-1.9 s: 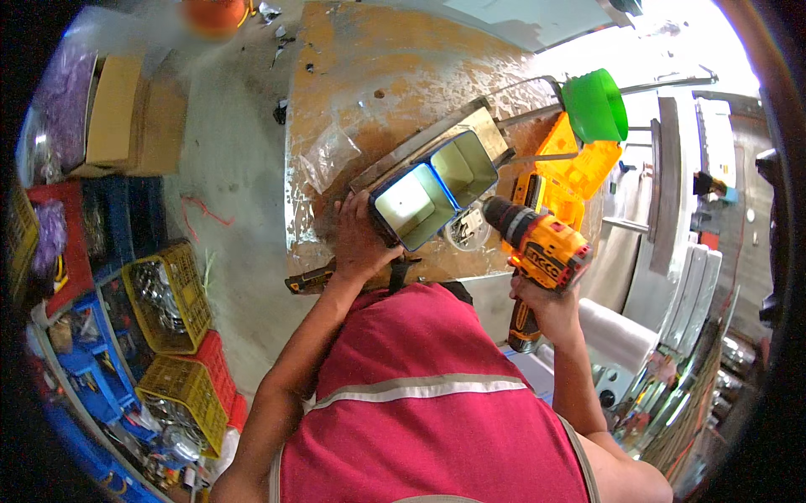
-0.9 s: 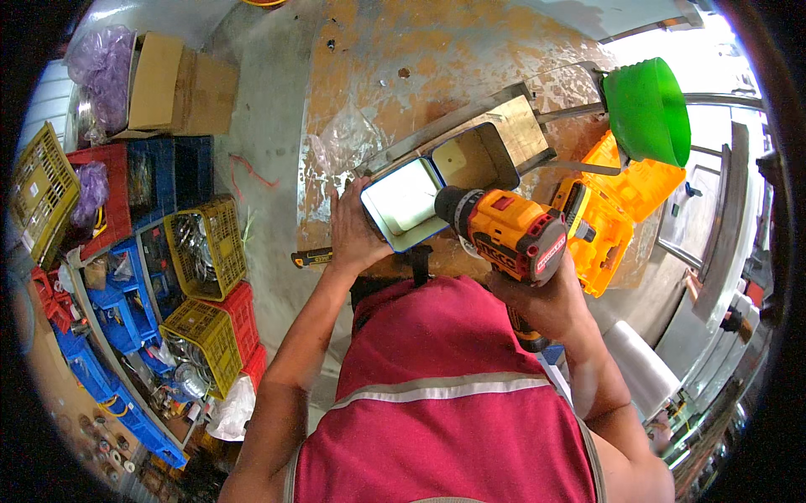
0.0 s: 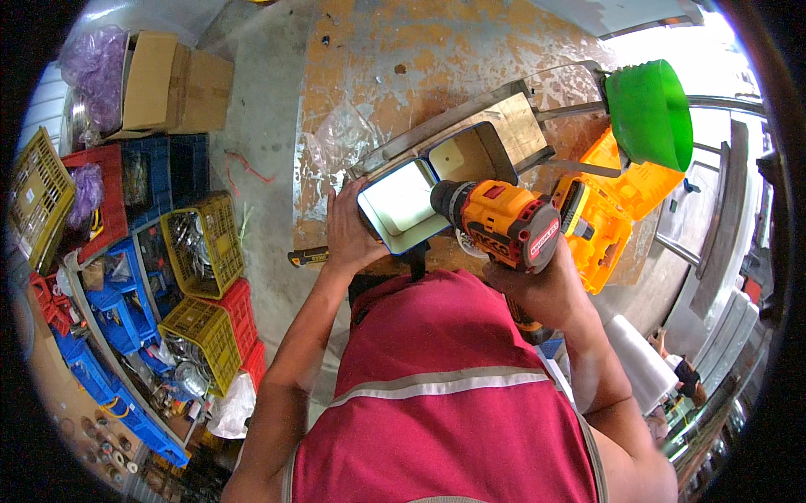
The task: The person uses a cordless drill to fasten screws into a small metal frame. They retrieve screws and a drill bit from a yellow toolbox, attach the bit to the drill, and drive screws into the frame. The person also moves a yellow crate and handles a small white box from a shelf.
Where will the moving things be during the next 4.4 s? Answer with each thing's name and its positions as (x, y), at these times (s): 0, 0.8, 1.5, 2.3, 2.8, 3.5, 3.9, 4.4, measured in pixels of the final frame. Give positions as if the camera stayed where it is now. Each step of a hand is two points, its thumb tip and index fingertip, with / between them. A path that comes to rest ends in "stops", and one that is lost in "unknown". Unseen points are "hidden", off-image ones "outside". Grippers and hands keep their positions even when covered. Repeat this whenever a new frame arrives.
orange cordless drill: (506, 224) (560, 211) (531, 187) (526, 186) (532, 189) (534, 198) stops
left hand: (404, 242)/(363, 182) (392, 257)/(321, 184) (479, 223)/(436, 143) (488, 219)/(439, 142) (491, 223)/(446, 144) (491, 228)/(449, 147) (497, 225)/(450, 148) (498, 224)/(451, 151)
right hand: (486, 275)/(495, 220) (534, 252)/(538, 219) (515, 227)/(521, 198) (515, 224)/(517, 197) (515, 225)/(519, 210) (513, 231)/(520, 218) (513, 233)/(519, 218) (510, 232)/(516, 210)

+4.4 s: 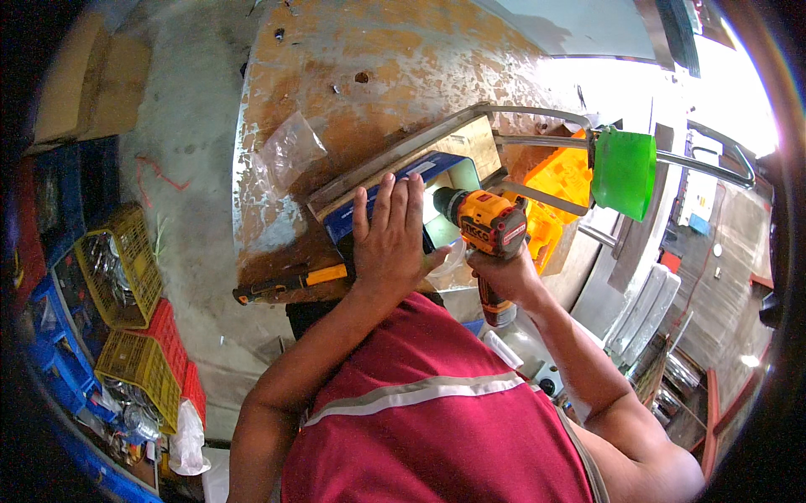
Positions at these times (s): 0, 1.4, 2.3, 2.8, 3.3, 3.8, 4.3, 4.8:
orange cordless drill: (489, 223) (481, 215) (484, 215) (485, 214) (475, 197) (480, 197) (476, 197) (469, 197)
left hand: (458, 250)/(413, 177) (456, 250)/(411, 174) (459, 248)/(419, 173) (456, 248)/(418, 172) (446, 240)/(412, 168) unknown
right hand: (467, 255)/(470, 232) (465, 251)/(468, 238) (462, 252)/(466, 239) (462, 248)/(464, 235) (454, 230)/(466, 212) (461, 229)/(481, 204) (455, 241)/(474, 198) (460, 240)/(469, 199)

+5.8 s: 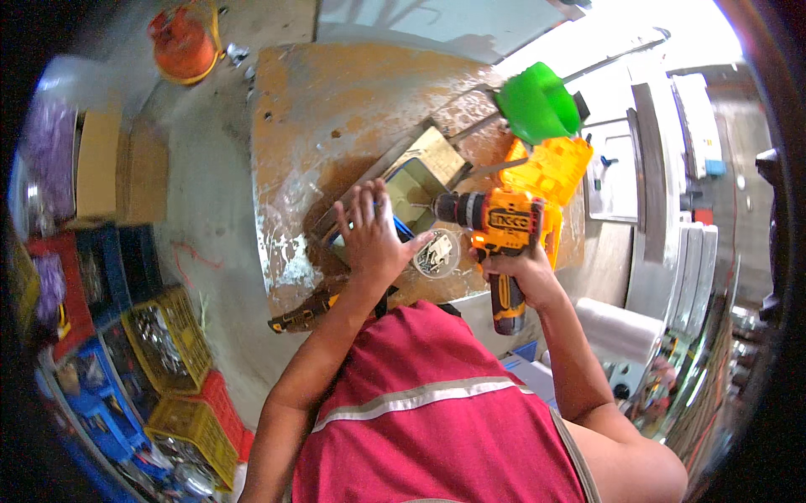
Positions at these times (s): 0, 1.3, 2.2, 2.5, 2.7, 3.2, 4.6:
orange cordless drill: (506, 220) (547, 255) (541, 295) (540, 301) (542, 308) (541, 309) (549, 310)
thin twist drill bit: (422, 205) (508, 212) (538, 267) (528, 237) hidden hidden (529, 220)
left hand: (426, 232)/(378, 179) (550, 236)/(544, 231) (549, 261)/(550, 259) (540, 233)/(538, 226) (530, 239)/(529, 230) (531, 252)/(525, 243) (539, 240)/(531, 235)
right hand: (486, 265)/(484, 238) (525, 283)/(520, 275) (533, 314)/(524, 305) (532, 317)/(523, 311) (533, 321)/(525, 313) (530, 324)/(523, 318) (537, 322)/(532, 321)

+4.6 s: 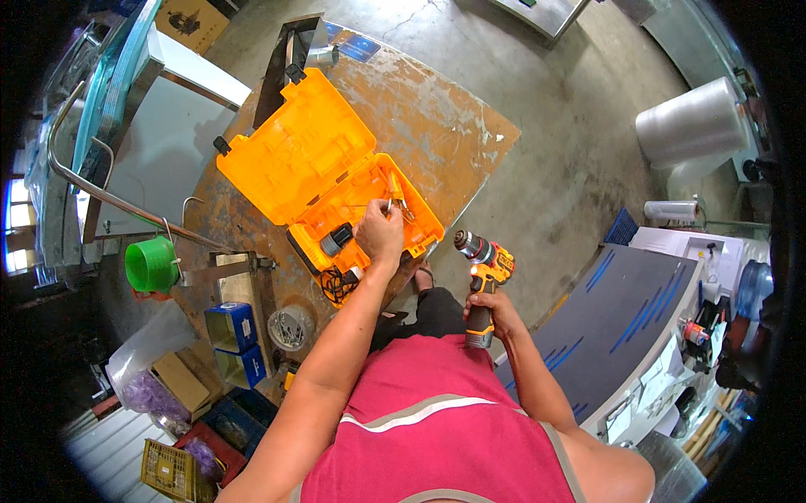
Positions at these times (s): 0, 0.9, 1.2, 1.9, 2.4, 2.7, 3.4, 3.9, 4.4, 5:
orange cordless drill: (492, 262) (490, 260) (492, 262) (489, 259) (486, 255) (479, 254) (479, 260) (490, 217) (468, 186) (473, 217)
yellow plastic bit pouch: (397, 192) (390, 178) (386, 173) (384, 170) (386, 174) (387, 174) (392, 180) (366, 208) (402, 222) (410, 220)
bunch of metal driver bits: (390, 204) (376, 178) (372, 169) hidden hidden hidden (385, 179) (338, 218) (380, 220) (388, 214)
left hand: (395, 205)/(386, 208) (374, 184)/(373, 176) (372, 173)/(369, 167) (371, 170)/(369, 169) (374, 174)/(372, 170) (376, 174)/(379, 167) (385, 183)/(387, 179) (348, 223)/(338, 206) (385, 225)/(396, 220) (400, 220)/(395, 220)
right hand: (473, 297)/(473, 295) (470, 293)/(470, 293) (473, 293)/(472, 294) (473, 294)/(470, 297) (468, 287)/(467, 286) (462, 286)/(461, 285) (461, 297)/(463, 294) (472, 256)/(476, 249) (455, 225)/(457, 222) (457, 256)/(461, 253)

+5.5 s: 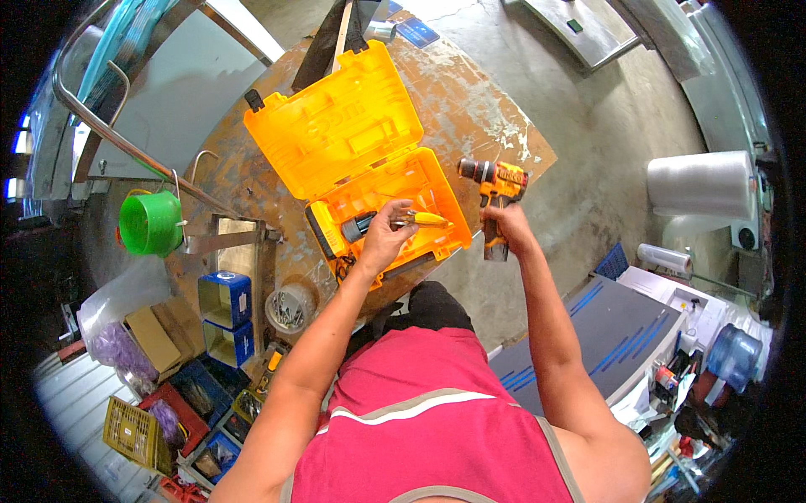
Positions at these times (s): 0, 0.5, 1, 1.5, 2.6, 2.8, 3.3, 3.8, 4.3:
orange cordless drill: (502, 180) (492, 164) stops
yellow plastic bit pouch: (429, 219) (426, 222) (439, 218) (445, 224) (434, 233) stops
left hand: (418, 227)/(412, 210) (410, 231)/(406, 211) (395, 218)/(402, 205) (408, 210)/(417, 199) (401, 213)/(408, 212) (411, 203)/(424, 206) (400, 199)/(409, 202) (404, 202)/(403, 197) (399, 189)/(399, 190)
right hand: (482, 210)/(486, 209) (492, 180)/(509, 178) (446, 224)/(455, 207) (451, 235)/(455, 216) (440, 243)/(440, 231) (438, 244)/(444, 226) (446, 245)/(447, 239) (452, 242)/(455, 242) (450, 245)/(453, 242)

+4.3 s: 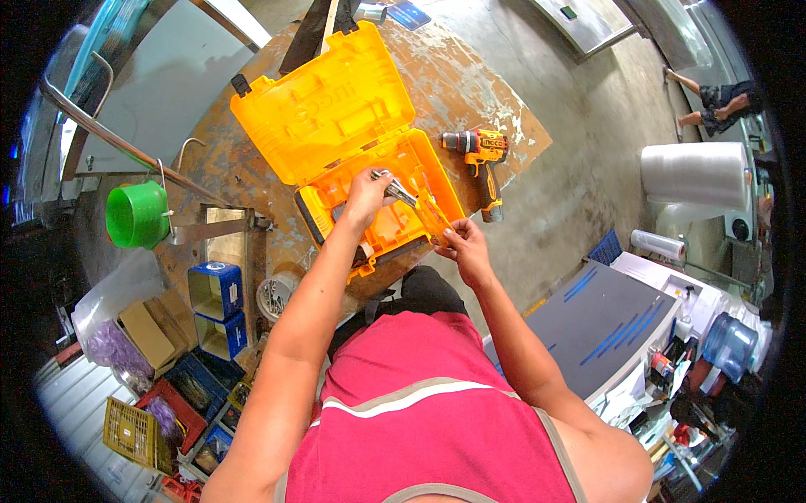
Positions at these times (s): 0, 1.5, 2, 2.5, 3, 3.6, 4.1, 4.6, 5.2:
yellow plastic bit pouch: (433, 219) (441, 242) (440, 266) (418, 273) (396, 258) (426, 230) (427, 223) (435, 231) (437, 241)
bunch of metal driver bits: (397, 190) (416, 219) (418, 247) (386, 261) (367, 234) (387, 200) (368, 203) (355, 215) (363, 233)
left hand: (391, 172)/(390, 173) (414, 204)/(409, 199) (412, 237)/(411, 235) (381, 261)/(386, 253) (349, 218)/(357, 219) (341, 159)/(350, 164) (328, 164)/(339, 165) (318, 168)/(329, 170) (324, 173)/(334, 179)
right hand: (444, 229)/(447, 226) (436, 233)/(428, 234) (431, 250)/(429, 254) (408, 260)/(405, 268) (388, 237)/(389, 251) (426, 217)/(425, 227) (418, 213)/(422, 215) (425, 220)/(428, 218) (438, 228)/(431, 226)

